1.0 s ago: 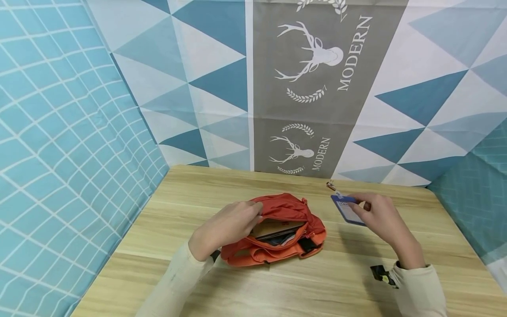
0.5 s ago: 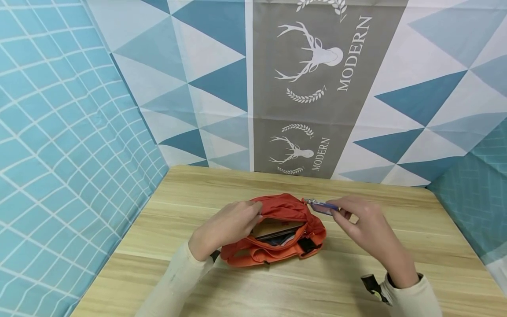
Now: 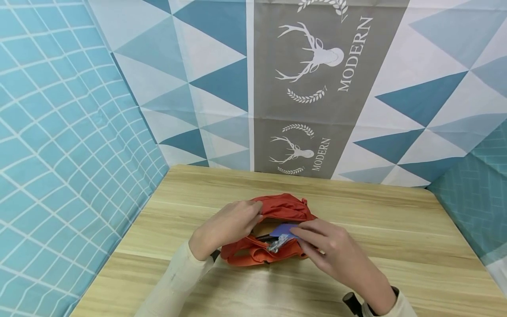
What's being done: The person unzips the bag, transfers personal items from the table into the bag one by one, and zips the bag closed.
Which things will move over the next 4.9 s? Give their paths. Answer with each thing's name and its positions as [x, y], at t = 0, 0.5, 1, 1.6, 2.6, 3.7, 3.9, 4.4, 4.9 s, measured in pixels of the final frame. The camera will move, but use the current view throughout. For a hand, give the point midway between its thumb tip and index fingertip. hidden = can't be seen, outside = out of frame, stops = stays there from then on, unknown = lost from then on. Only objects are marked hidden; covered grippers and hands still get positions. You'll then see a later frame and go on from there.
left hand: [255, 221] [255, 221] [256, 222] [257, 222] [257, 224] [208, 239] [216, 242] [234, 244] [238, 259]
right hand: [292, 240] [279, 239] [272, 242] [272, 251] [267, 246] [221, 256] [225, 259] [234, 260] [243, 263]

